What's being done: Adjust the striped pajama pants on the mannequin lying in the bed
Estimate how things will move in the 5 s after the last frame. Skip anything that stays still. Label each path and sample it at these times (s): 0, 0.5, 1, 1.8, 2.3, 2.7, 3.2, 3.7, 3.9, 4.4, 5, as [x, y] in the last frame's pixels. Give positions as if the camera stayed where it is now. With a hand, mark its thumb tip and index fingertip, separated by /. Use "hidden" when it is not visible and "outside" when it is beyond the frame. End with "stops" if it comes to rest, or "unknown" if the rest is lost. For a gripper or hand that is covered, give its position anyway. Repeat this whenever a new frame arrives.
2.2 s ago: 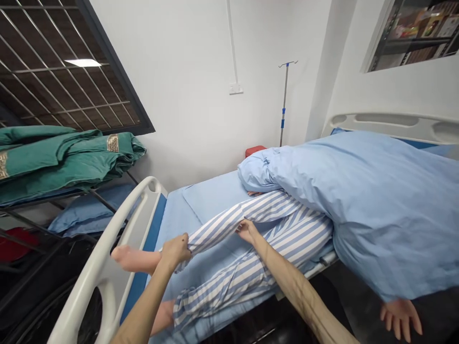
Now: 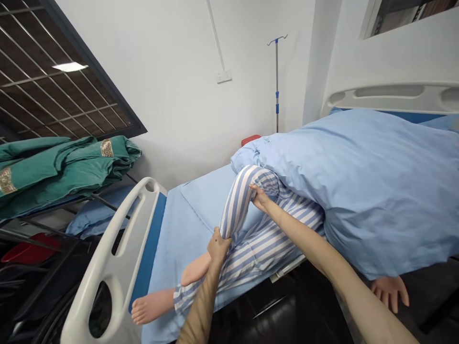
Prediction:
mannequin's right leg in striped pajamas: [241, 191] [220, 206] [216, 225] [234, 187] [214, 206] [215, 216] [224, 226] [220, 234] stops
mannequin's left leg in striped pajamas: [247, 259] [247, 259] [247, 259] [247, 259] [247, 259] [247, 259] [247, 259] [247, 259] [247, 259] [241, 265] [237, 258]
left hand: [227, 238]/[220, 232] [183, 244]/[181, 233] [177, 266]/[178, 250] [221, 227]/[217, 219] [174, 230]/[179, 219] [177, 240]/[184, 230] [180, 256]/[188, 241] [203, 286]/[204, 267] [198, 294]/[201, 280] [207, 293]/[207, 268] [195, 289]/[198, 264]
right hand: [249, 185]/[248, 185] [240, 194]/[238, 196] [237, 210]/[235, 212] [247, 175]/[244, 175] [234, 200]/[232, 201] [231, 212]/[230, 214] [245, 233]/[242, 229] [265, 269]/[256, 248] [266, 271]/[256, 251] [259, 296]/[256, 283] [248, 275]/[250, 272]

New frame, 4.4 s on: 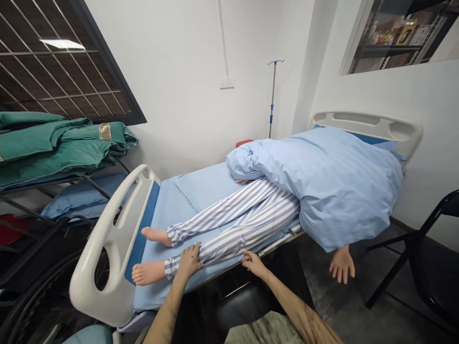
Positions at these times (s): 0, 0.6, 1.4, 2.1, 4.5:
mannequin's left leg in striped pajamas: [229, 242] [227, 233] [239, 214] [250, 209] [243, 213]
left hand: [198, 263]/[199, 244] [190, 255]/[193, 238] unknown
right hand: [243, 264]/[241, 255] [235, 245]/[237, 244] [250, 216]/[248, 208] [259, 207]/[259, 200] [255, 214]/[255, 209]

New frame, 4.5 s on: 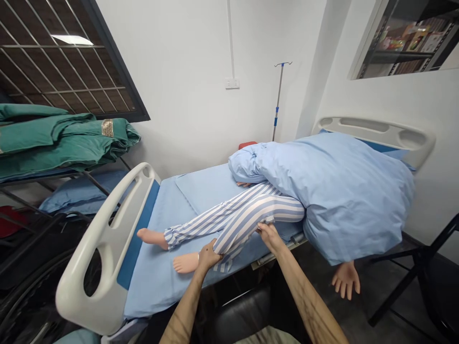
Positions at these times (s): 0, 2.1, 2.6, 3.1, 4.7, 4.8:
mannequin's left leg in striped pajamas: [245, 220] [251, 212] [240, 221] [225, 241] [227, 247] [227, 247]
right hand: [259, 223]/[259, 217] [264, 207]/[260, 202] [254, 220]/[251, 214] [240, 243]/[233, 248] [280, 275]/[283, 265] [279, 276]/[285, 266]

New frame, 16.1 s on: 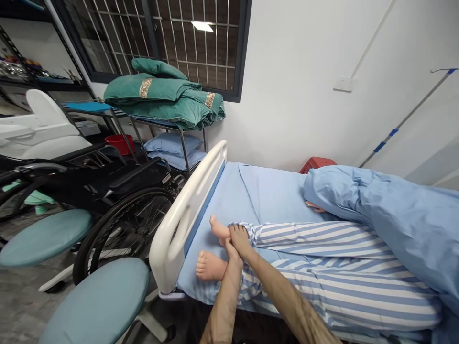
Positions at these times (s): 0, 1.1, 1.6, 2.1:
mannequin's right leg in striped pajamas: [303, 238] [304, 237] [312, 241] [312, 241]
left hand: [208, 250]/[212, 256] [202, 256]/[208, 257] [219, 284]/[217, 279] [228, 269]/[237, 267]

